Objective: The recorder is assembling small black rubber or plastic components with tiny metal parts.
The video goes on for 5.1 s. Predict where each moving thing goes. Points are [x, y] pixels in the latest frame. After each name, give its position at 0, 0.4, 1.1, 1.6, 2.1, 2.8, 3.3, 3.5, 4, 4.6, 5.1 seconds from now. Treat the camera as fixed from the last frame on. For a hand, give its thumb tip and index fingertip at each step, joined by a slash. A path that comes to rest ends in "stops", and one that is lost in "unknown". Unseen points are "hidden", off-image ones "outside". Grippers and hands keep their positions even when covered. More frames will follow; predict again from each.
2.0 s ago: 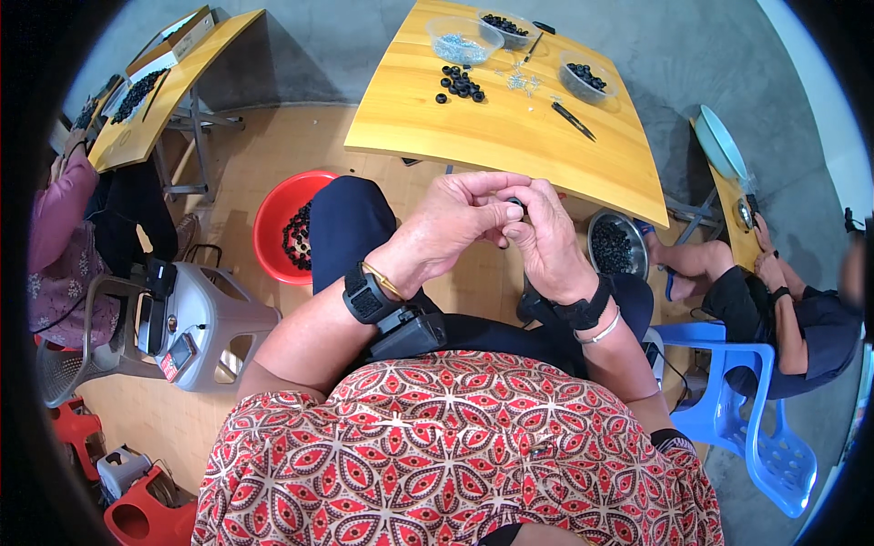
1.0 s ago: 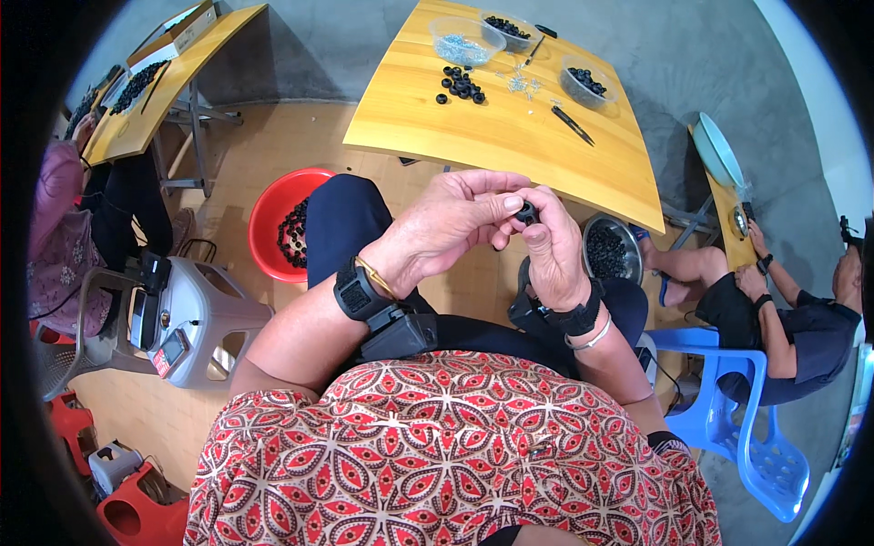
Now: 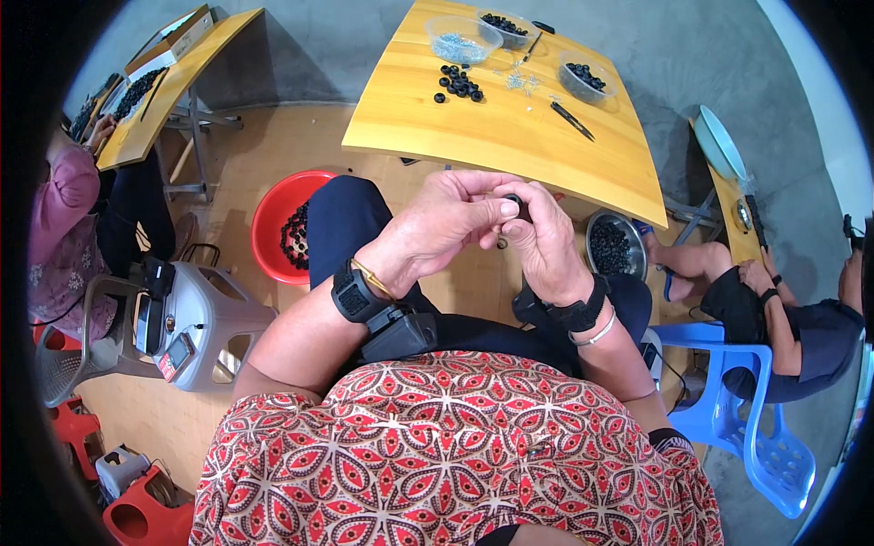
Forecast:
black round cap assembly: [516, 206] [514, 204] [525, 212] [536, 225] [537, 224] [562, 203] [550, 182] [543, 168] [534, 157] [613, 78] hidden
left hand: [514, 204]/[528, 189] [515, 204]/[528, 191] [556, 280]/[558, 160] [581, 267]/[569, 223] [582, 266]/[584, 195] [555, 197]/[562, 178] [537, 169]/[545, 180] [531, 160]/[540, 166] [529, 150]/[531, 150] [516, 105]/[525, 116] [511, 127]/[522, 131]
right hand: [501, 221]/[502, 193] [499, 222]/[499, 194] [509, 232]/[519, 198] [516, 240]/[525, 213] [516, 233]/[528, 210] [551, 216]/[549, 193] [563, 179]/[538, 160] [582, 160]/[554, 153] [547, 151]/[540, 150] [615, 75]/[618, 77] [565, 101]/[566, 98]

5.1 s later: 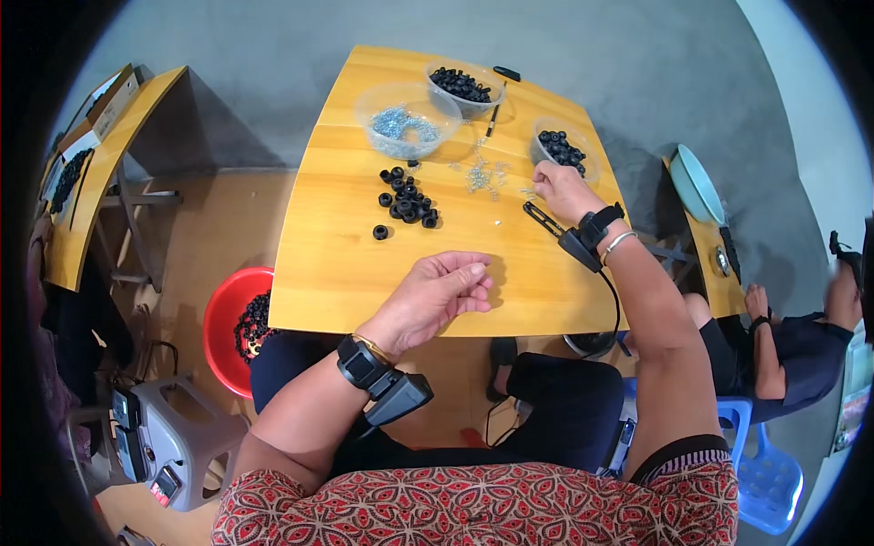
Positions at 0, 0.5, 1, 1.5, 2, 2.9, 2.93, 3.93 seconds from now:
black round cap: [380, 232] [380, 232] [380, 232] [380, 232] [377, 230] [436, 255] [437, 261] [422, 251]
left hand: [477, 266]/[490, 264] [476, 266]/[490, 260] [477, 266]/[492, 262] [479, 267]/[491, 267] [382, 232]/[378, 216] [427, 244]/[443, 243] [430, 248]/[447, 246] [411, 243]/[435, 238]
right hand: [538, 186]/[540, 180] [530, 177]/[534, 171] [531, 200]/[533, 192] [549, 195]/[551, 188] [528, 191]/[530, 187] [488, 235]/[482, 232] [483, 229]/[478, 227] [457, 215]/[458, 207]

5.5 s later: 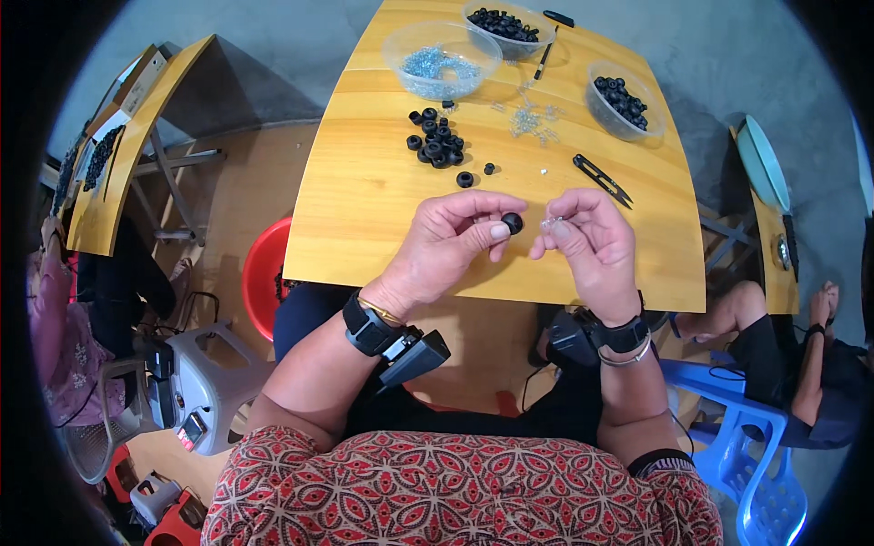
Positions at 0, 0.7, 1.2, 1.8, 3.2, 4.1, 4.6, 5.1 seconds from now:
black round cap: [512, 222] [515, 229] [508, 228] [494, 214] [515, 216] [512, 211] [514, 216] [518, 224]
small black plug: [489, 168] [489, 168] [489, 168] [495, 164] [531, 212] [532, 214] [530, 219] [530, 229]
tiny metal spring: [549, 221] [526, 235] [513, 225] [498, 213] hidden hidden hidden hidden
left hand: [509, 231]/[519, 207] [510, 235]/[518, 217] [504, 229]/[517, 222] [486, 213]/[502, 205] [507, 217]/[519, 209] [505, 215]/[514, 202] [507, 222]/[517, 204] [512, 226]/[521, 211]
right hand: [556, 223]/[554, 209] [535, 234]/[535, 223] [531, 238]/[529, 232] [502, 165]/[500, 152] [535, 219]/[533, 201] [534, 223]/[535, 216] [533, 228]/[537, 220] [531, 233]/[538, 233]

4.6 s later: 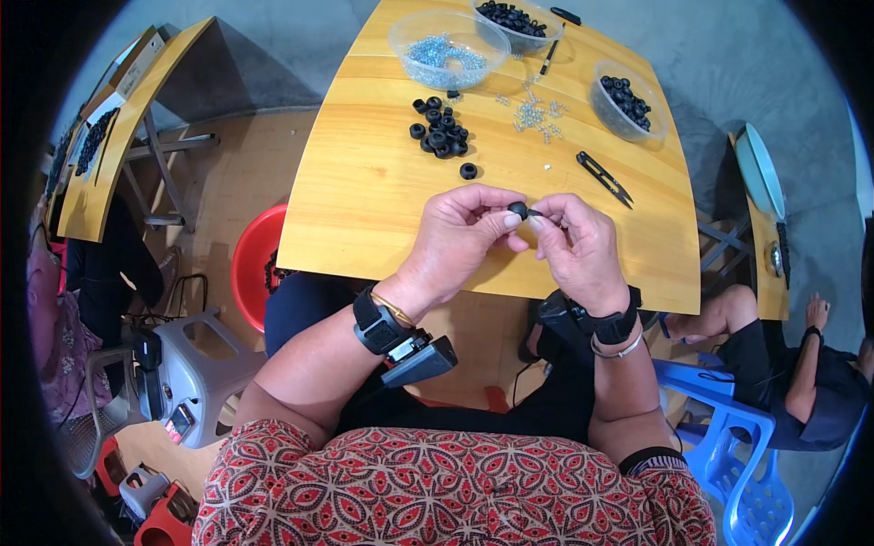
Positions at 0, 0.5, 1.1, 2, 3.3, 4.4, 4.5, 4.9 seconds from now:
black round cap: [518, 210] [521, 217] [521, 223] [526, 226] [532, 230] [554, 220] [563, 215] [551, 250]
small black plug: [534, 213] [534, 223] [531, 230] [534, 234] [541, 242] hidden hidden hidden
left hand: [511, 215]/[521, 198] [515, 219]/[524, 205] [516, 222]/[529, 211] [520, 225]/[531, 217] [531, 234]/[525, 175] [527, 239]/[506, 163] [527, 249]/[510, 164] [571, 330]/[572, 184]
right hand: [536, 223]/[540, 215] [534, 228]/[541, 228] [533, 233]/[545, 237] [534, 235]/[547, 241] [550, 244]/[527, 199] [562, 241]/[532, 202] [568, 240]/[542, 200] [548, 267]/[534, 232]

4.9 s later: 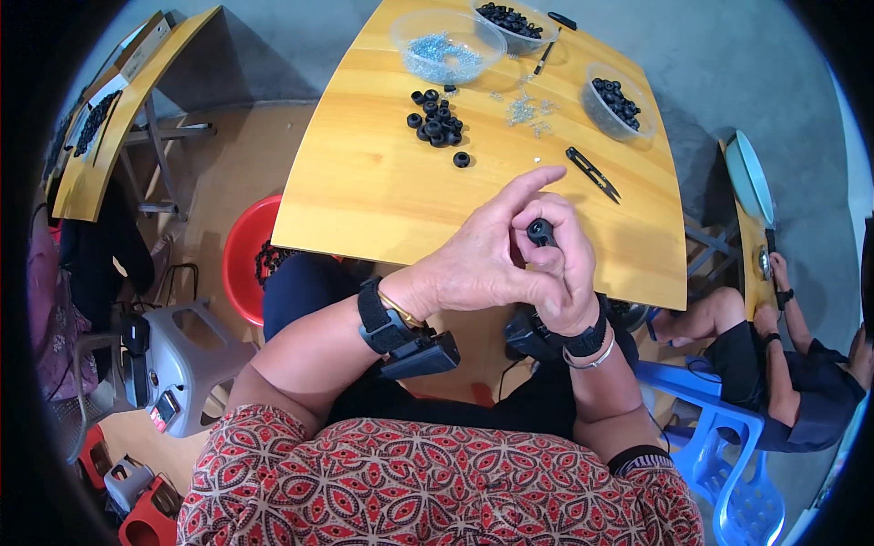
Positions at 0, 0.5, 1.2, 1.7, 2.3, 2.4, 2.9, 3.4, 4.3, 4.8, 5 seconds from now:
black round cap: [539, 231] [537, 234] [533, 235] [530, 237] [555, 230] [554, 230] [550, 223] [551, 246] [576, 226] [552, 228] [546, 222]
small black plug: hidden hidden hidden hidden hidden hidden hidden [552, 260] [577, 241] hidden hidden
left hand: [559, 310]/[560, 171] [569, 270]/[566, 218] [565, 273]/[572, 207] [560, 261]/[567, 225] [542, 215]/[550, 243] [542, 216]/[551, 245] [547, 216]/[555, 231] [583, 305]/[577, 197] [527, 200]/[549, 211] [540, 219]/[548, 245] [534, 210]/[546, 242]
right hand: [536, 246]/[523, 215] [524, 251]/[523, 223] [518, 251]/[519, 221] [514, 248]/[517, 223] [541, 250]/[541, 205] [537, 249]/[537, 205] [544, 244]/[529, 200] [510, 264]/[537, 224] [558, 253]/[562, 201] [546, 253]/[530, 204] [547, 245]/[527, 199]

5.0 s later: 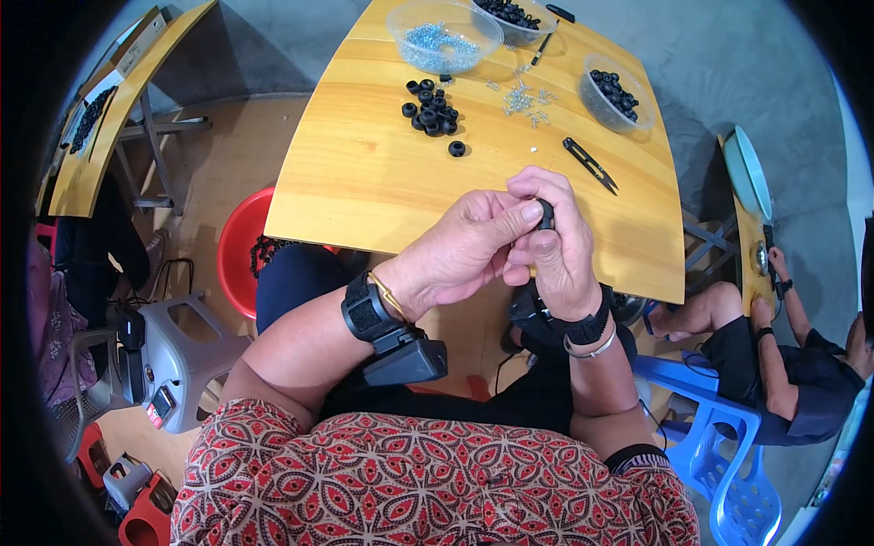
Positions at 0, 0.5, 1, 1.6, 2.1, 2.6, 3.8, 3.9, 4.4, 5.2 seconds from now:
black round cap: [542, 212] [566, 216] [535, 226] [588, 217] [563, 203] [551, 203] [550, 206] [548, 205] [540, 210] [534, 226]
small black plug: hidden hidden hidden hidden [572, 203] hidden [562, 210] [562, 208] [551, 213] [539, 237]
left hand: [531, 199]/[542, 231] [540, 224]/[543, 193] [581, 231]/[576, 221] [533, 177]/[554, 203] [544, 187]/[563, 218] [538, 189]/[553, 195] [536, 198]/[545, 219] [535, 200]/[544, 218] [533, 203]/[537, 210] [533, 208]/[533, 225]
right hand: [544, 234]/[523, 188] [551, 224]/[550, 201] [511, 243]/[524, 218] [611, 236]/[561, 201] [601, 187]/[530, 191] [580, 185]/[514, 193] [558, 218]/[569, 203] [557, 216]/[568, 204] [546, 219]/[554, 215] [551, 254]/[530, 184]

